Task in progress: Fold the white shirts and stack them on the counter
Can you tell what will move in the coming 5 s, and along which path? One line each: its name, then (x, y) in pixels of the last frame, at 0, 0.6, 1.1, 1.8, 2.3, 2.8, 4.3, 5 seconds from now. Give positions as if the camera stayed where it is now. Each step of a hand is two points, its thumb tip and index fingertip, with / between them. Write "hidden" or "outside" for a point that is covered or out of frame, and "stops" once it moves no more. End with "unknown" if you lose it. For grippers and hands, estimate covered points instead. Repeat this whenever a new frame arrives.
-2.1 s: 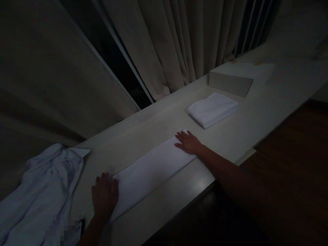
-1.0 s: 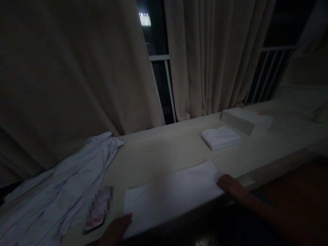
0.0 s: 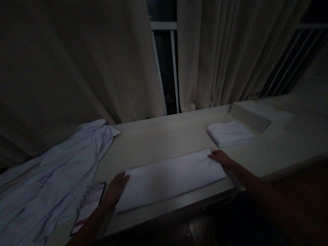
left hand: (129, 174)/(127, 174) (127, 204)/(127, 188) (126, 202)/(127, 190) (125, 205)/(124, 198) (126, 206)/(125, 200) (138, 210)/(139, 200) (144, 182)/(138, 170) (144, 182)/(138, 170)
right hand: (208, 156)/(209, 157) (208, 156)/(208, 157) (222, 176)/(218, 162) (223, 177)/(218, 166) (223, 174)/(221, 167) (190, 189)/(188, 179) (141, 188)/(144, 172) (199, 160)/(200, 150)

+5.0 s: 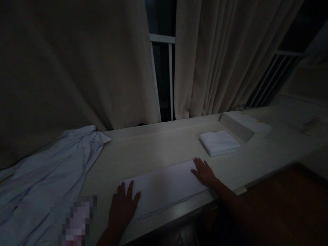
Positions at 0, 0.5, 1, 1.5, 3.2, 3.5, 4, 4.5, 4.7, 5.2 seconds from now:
white folded shirt: (165, 187) (165, 187) (165, 187) (165, 187) hidden (166, 191) (167, 187) (164, 187) (162, 190) (148, 202)
left hand: (139, 195)/(132, 182) (139, 188)/(130, 178) (135, 190)/(125, 180) (163, 202)/(162, 186) (175, 182)/(170, 170) (178, 180)/(172, 169) (170, 173)/(169, 167) (174, 179)/(171, 171) (171, 177)/(170, 169) (131, 183)/(148, 182)

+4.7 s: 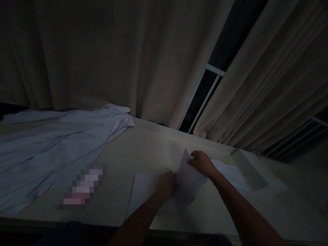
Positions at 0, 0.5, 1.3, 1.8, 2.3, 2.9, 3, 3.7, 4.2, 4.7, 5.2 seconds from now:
white folded shirt: (169, 191) (156, 196) stops
left hand: (177, 185)/(177, 177) (146, 171)/(157, 178) (144, 189)/(146, 183) (145, 188)/(144, 185) (140, 199)/(132, 185) (140, 196)/(140, 189) (139, 197)/(140, 189) (139, 196)/(140, 189) (143, 198)/(140, 189) (139, 197)/(139, 188) (137, 196)/(133, 193)
right hand: (189, 162)/(189, 159) (149, 174)/(152, 166) (178, 207)/(181, 193) (181, 206)/(182, 194) (185, 196)/(183, 188) (172, 171)/(173, 176) (171, 169)/(174, 176) (172, 167)/(175, 173) (166, 206)/(172, 188) (169, 187)/(177, 174) (181, 188)/(181, 182)

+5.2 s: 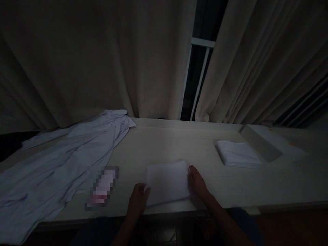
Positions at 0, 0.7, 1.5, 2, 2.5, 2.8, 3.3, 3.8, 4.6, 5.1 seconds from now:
white folded shirt: (167, 182) (169, 183) (171, 182) (168, 184) (168, 184) (168, 184) (168, 184) (168, 184) (168, 184) (169, 194)
left hand: (149, 187)/(146, 185) (149, 187)/(145, 194) (161, 181)/(159, 174) (169, 185)/(162, 171) (170, 181)/(161, 170) (169, 179)/(160, 167) (166, 186)/(158, 172) (166, 184)/(159, 171) (169, 182)/(163, 169) (167, 192)/(162, 176)
right hand: (189, 173)/(189, 167) (194, 194)/(193, 182) (197, 198)/(194, 184) (174, 170)/(177, 161) (175, 172)/(178, 161) (175, 178)/(179, 165) (175, 178)/(179, 165) (174, 179)/(178, 166) (172, 173)/(179, 162) (175, 189)/(179, 173)

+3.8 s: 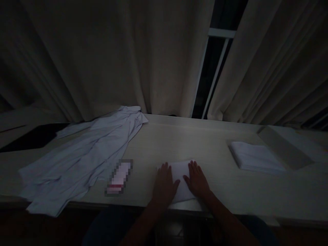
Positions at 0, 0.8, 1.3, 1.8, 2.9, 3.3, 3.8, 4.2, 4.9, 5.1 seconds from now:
white folded shirt: (179, 181) (179, 181) (180, 192) (181, 197) (184, 204) (188, 181) (185, 173) (185, 176) stops
left hand: (177, 181)/(170, 168) (180, 180)/(174, 166) (177, 189)/(173, 173) (175, 210)/(175, 189) (153, 220)/(165, 208) (168, 164)/(163, 161) (171, 162)/(168, 156) (180, 178)/(174, 164) (180, 179)/(174, 166) (183, 172)/(176, 162)
right hand: (185, 177)/(189, 164) (183, 171)/(189, 160) (186, 187)/(190, 172) (204, 214)/(195, 197) (218, 223)/(207, 207) (207, 162)/(205, 162) (205, 164)/(207, 159) (190, 166)/(194, 158) (191, 171)/(197, 162) (189, 166)/(195, 158)

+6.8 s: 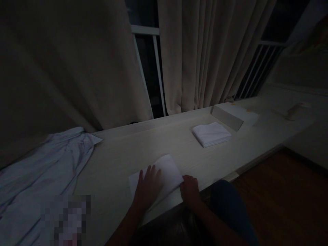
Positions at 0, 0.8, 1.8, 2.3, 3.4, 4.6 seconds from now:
white folded shirt: (156, 181) (156, 181) (156, 181) (156, 181) (156, 181) (151, 186)
left hand: (161, 183)/(161, 171) (171, 182)/(172, 168) (176, 186)/(170, 167) (153, 188)/(140, 178) (145, 191)/(133, 184) (153, 195)/(143, 182)
right hand: (184, 184)/(183, 181) (166, 182)/(168, 168) (162, 166)/(163, 159) (157, 171)/(161, 159) (160, 184)/(159, 172) (171, 173)/(171, 165)

